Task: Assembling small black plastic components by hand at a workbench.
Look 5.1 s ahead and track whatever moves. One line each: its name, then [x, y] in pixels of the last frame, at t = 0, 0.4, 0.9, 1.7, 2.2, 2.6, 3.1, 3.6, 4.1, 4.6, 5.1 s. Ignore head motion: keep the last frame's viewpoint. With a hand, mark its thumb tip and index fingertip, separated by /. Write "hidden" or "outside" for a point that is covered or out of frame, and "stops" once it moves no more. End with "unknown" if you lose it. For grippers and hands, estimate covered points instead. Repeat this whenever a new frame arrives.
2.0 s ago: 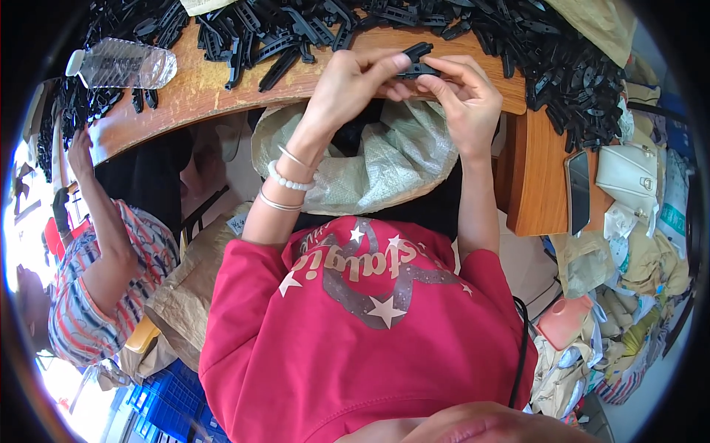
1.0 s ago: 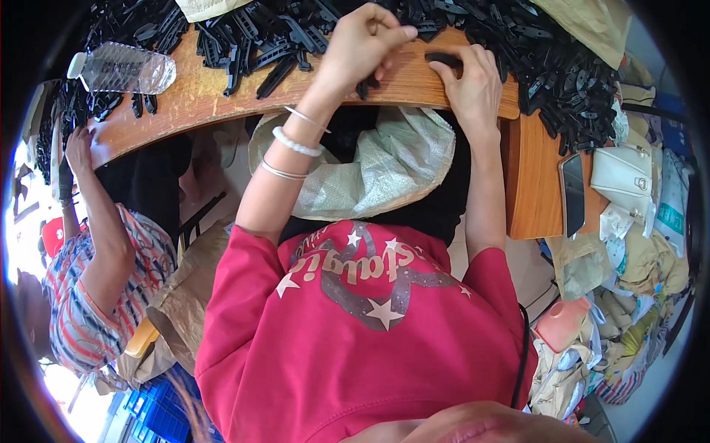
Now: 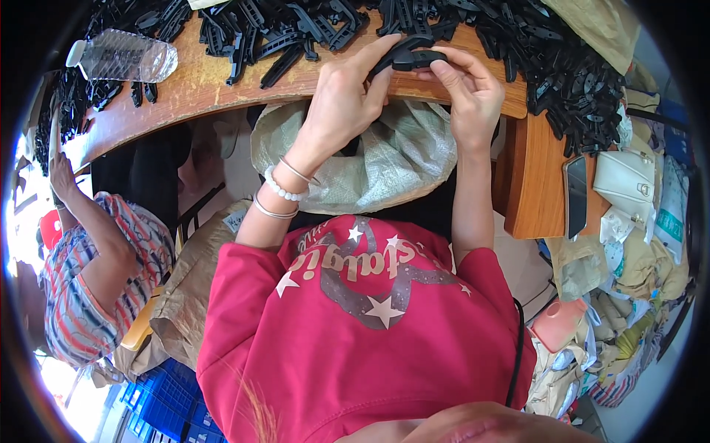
long black plastic clip lever: [399, 51] [406, 59] [413, 56] [385, 105] hidden hidden hidden hidden hidden hidden hidden
short black plastic clip piece: [419, 60] [422, 68] [421, 74] [390, 112] hidden hidden hidden hidden hidden hidden hidden
long black plastic clip lever: hidden hidden hidden hidden hidden [396, 55] [381, 33] [364, 66] [404, 69] [401, 88] [407, 121]
short black plastic clip piece: hidden hidden hidden hidden hidden [476, 30] [424, 74] [408, 79] [409, 82] [410, 94] [401, 125]
left hand: [390, 73]/[398, 40] [397, 72]/[402, 55] [401, 77]/[399, 58] [390, 122]/[378, 106] [398, 34]/[394, 27] [385, 53]/[397, 43] [372, 39]/[370, 28] [371, 50]/[383, 57] [401, 93]/[405, 69] [403, 90]/[409, 85] [424, 95]/[392, 98]
right hand: [435, 63]/[431, 49] [440, 71]/[425, 58] [434, 79]/[437, 64] [441, 63]/[438, 48] [461, 15]/[465, 0] [468, 24]/[477, 14] [430, 76]/[431, 59] [423, 83]/[419, 69] [417, 85]/[425, 57] [446, 74]/[443, 70] [442, 44]/[454, 43]

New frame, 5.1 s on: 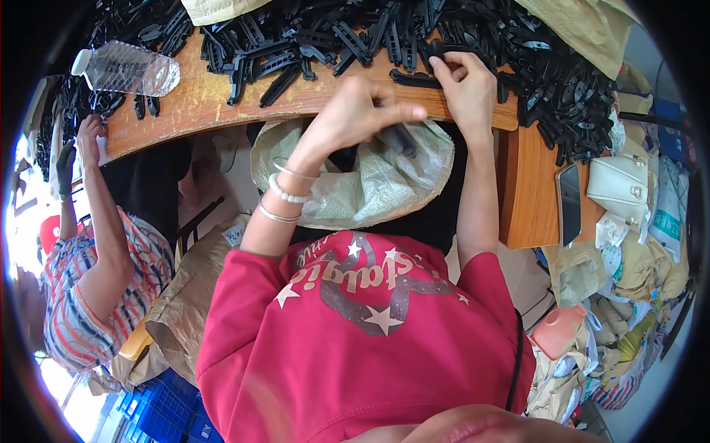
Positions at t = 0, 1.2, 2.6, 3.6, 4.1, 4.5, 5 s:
short black plastic clip piece: [437, 53] [412, 95] hidden hidden hidden hidden hidden
long black plastic clip lever: hidden hidden [363, 46] [399, 90] hidden hidden hidden
short black plastic clip piece: hidden hidden [423, 72] [399, 102] hidden hidden hidden
short black plastic clip piece: hidden hidden hidden hidden [450, 50] [439, 56] [444, 71]
left hand: [417, 112]/[387, 115] [410, 104]/[410, 91] [368, 66]/[357, 36] [389, 115]/[386, 87] [381, 138]/[365, 122] [362, 63]/[377, 49] [366, 75]/[379, 60]
right hand: [435, 61]/[446, 59] [424, 105]/[424, 84] [435, 79]/[427, 67] [407, 106]/[413, 79] [433, 77]/[432, 67] [435, 58]/[441, 46] [447, 61]/[446, 49]

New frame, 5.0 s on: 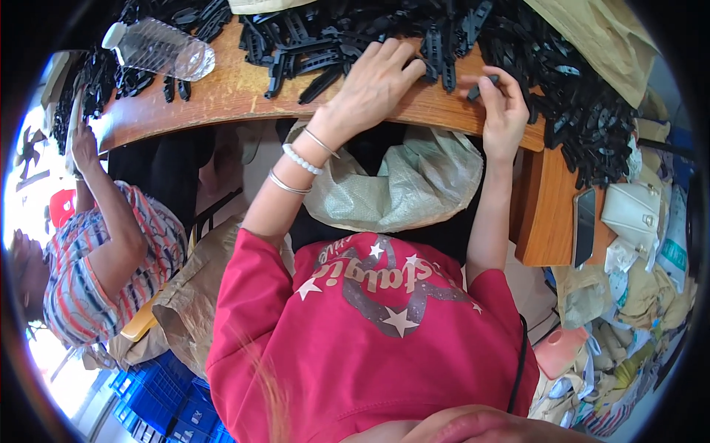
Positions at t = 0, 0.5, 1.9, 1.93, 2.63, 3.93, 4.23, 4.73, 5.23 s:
long black plastic clip lever: [415, 64] [416, 71] [389, 149] [386, 156] hidden hidden hidden hidden hidden
short black plastic clip piece: [479, 87] [459, 80] [389, 157] [386, 162] hidden hidden hidden hidden hidden
long black plastic clip lever: hidden hidden hidden hidden outside [428, 112] [424, 93] [433, 97] [384, 118]
short black plastic clip piece: hidden hidden hidden hidden hidden [531, 61] [452, 105] [433, 111] [389, 124]
brown paper sack with purple label: [266, 4] [266, 4] [266, 4] outside outside outside stops
left hand: [403, 83]/[417, 70] [406, 60]/[406, 63] [254, 13]/[253, 7] [245, 4]/outside outside [418, 104]/[433, 99] [413, 93]/[426, 87] [429, 122]/[432, 95] [392, 67]/[397, 106]
right hand: [482, 78]/[482, 66] [461, 87]/[459, 56] [415, 151]/[410, 144] [413, 151]/[408, 145] [502, 77]/[505, 66] [522, 62]/[524, 52] [465, 106]/[448, 94] [447, 110]/[460, 84] [498, 106]/[498, 100]

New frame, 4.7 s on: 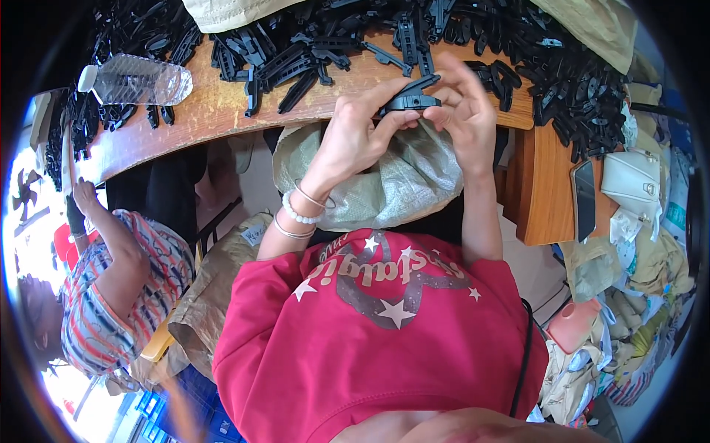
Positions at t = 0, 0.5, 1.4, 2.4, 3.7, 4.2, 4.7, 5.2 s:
long black plastic clip lever: [413, 89] [366, 117] hidden hidden hidden hidden hidden hidden
short black plastic clip piece: [414, 103] [371, 122] hidden hidden hidden hidden hidden hidden
long black plastic clip lever: [387, 58] [387, 58] [417, 90] hidden hidden hidden hidden hidden
short black plastic clip piece: hidden [474, 86] [422, 107] hidden hidden hidden hidden hidden
long black plastic clip lever: hidden hidden hidden [365, 26] [396, 74] [406, 89] [400, 106] hidden
short black plastic clip piece: hidden hidden hidden [470, 64] [417, 94] [414, 98] [405, 111] hidden
short black plastic clip piece: hidden hidden hidden hidden [469, 58] [469, 58] [469, 58] [455, 61]
left hand: [411, 115]/[412, 87] [367, 65]/[378, 103] [413, 106]/[414, 104] [351, 58]/[354, 44] [385, 75]/[394, 67] [409, 111]/[411, 83] [408, 108]/[408, 101] [392, 54]/[405, 36]
right hand: [428, 101]/[439, 72] [482, 88]/[481, 82] [437, 111]/[430, 97] [475, 80]/[479, 66] [427, 99]/[416, 77] [427, 100]/[432, 69] [431, 105]/[429, 87] [456, 67]/[464, 55]

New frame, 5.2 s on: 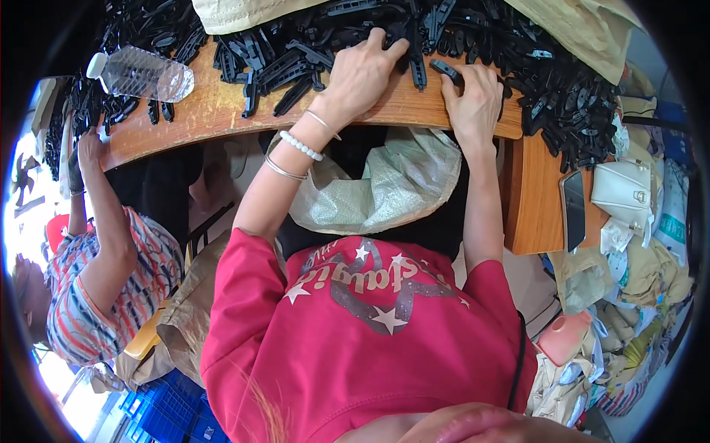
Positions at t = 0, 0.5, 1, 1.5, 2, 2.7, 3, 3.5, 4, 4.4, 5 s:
long black plastic clip lever: [399, 47] [394, 55] [408, 81] [402, 117] hidden hidden hidden hidden hidden hidden hidden
short black plastic clip piece: [447, 72] [451, 69] [414, 92] [403, 124] hidden hidden hidden hidden hidden hidden hidden
long black plastic clip lever: [418, 69] [418, 69] [418, 69] [418, 69] [417, 94] [421, 88] [419, 98] [386, 92] hidden hidden hidden
short black plastic clip piece: hidden hidden [474, 87] [474, 87] [466, 89] [424, 101] [417, 109] [381, 99] hidden hidden hidden
long black plastic clip lever: hidden hidden hidden hidden hidden [387, 49] [387, 49] [394, 46] [395, 48] [421, 87] [408, 108]
short black plastic clip piece: hidden hidden [498, 104] [498, 104] [498, 104] [498, 104] [498, 104] [499, 106] [457, 93] [427, 115] [414, 121]
left hand: [387, 63]/[401, 46] [391, 69]/[382, 61] [410, 105]/[408, 77] [402, 140]/[398, 115] [401, 94]/[413, 82] [419, 110]/[421, 83] [409, 121]/[416, 93] [398, 56]/[382, 51] [377, 54]/[374, 47] [410, 91]/[409, 86] [412, 137]/[402, 110]
right hand: [448, 78]/[457, 67] [448, 77]/[456, 62] [425, 104]/[428, 87] [419, 123]/[421, 105] [465, 88]/[472, 76] [430, 107]/[430, 95] [430, 111]/[438, 91] [494, 104]/[505, 102] [459, 100]/[461, 89] [443, 117]/[442, 102] [426, 118]/[438, 91]

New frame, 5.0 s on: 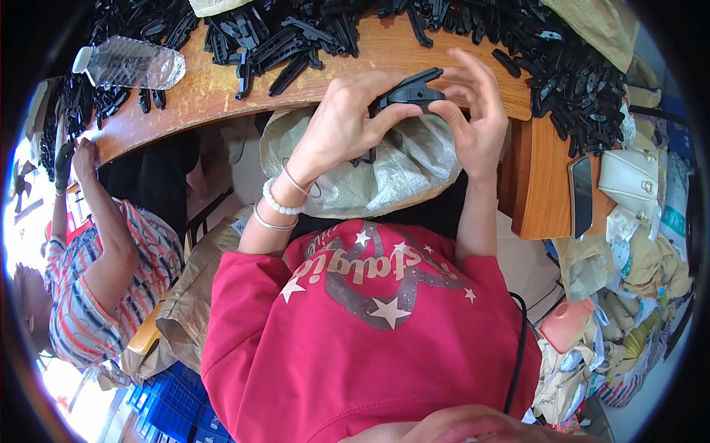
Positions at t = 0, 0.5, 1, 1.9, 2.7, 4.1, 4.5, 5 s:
long black plastic clip lever: [410, 83] [377, 130] hidden hidden hidden hidden hidden hidden
short black plastic clip piece: [417, 96] [381, 137] hidden hidden hidden hidden hidden hidden
long black plastic clip lever: [419, 28] [419, 28] [411, 19] [409, 64] [391, 94] hidden hidden hidden
short black plastic clip piece: [507, 63] [507, 63] [476, 53] [423, 77] [396, 101] hidden hidden hidden
bunch of short black plastic pieces: [581, 106] [581, 106] [581, 106] [581, 106] [581, 106] [584, 99] [578, 102] [542, 71]
left hand: [415, 114]/[404, 86] [386, 140]/[375, 119] [417, 32]/[394, 33] [414, 84]/[414, 72] [401, 119]/[388, 91] [431, 92]/[445, 68] [536, 146]/[548, 145] [531, 127]/[536, 124]
right hand: [430, 94]/[442, 66] [466, 81]/[465, 71] [463, 50]/[483, 46] [433, 86]/[434, 70] [428, 84]/[427, 75] [599, 91]/[608, 91] [600, 92]/[608, 98] [573, 68]/[570, 65]

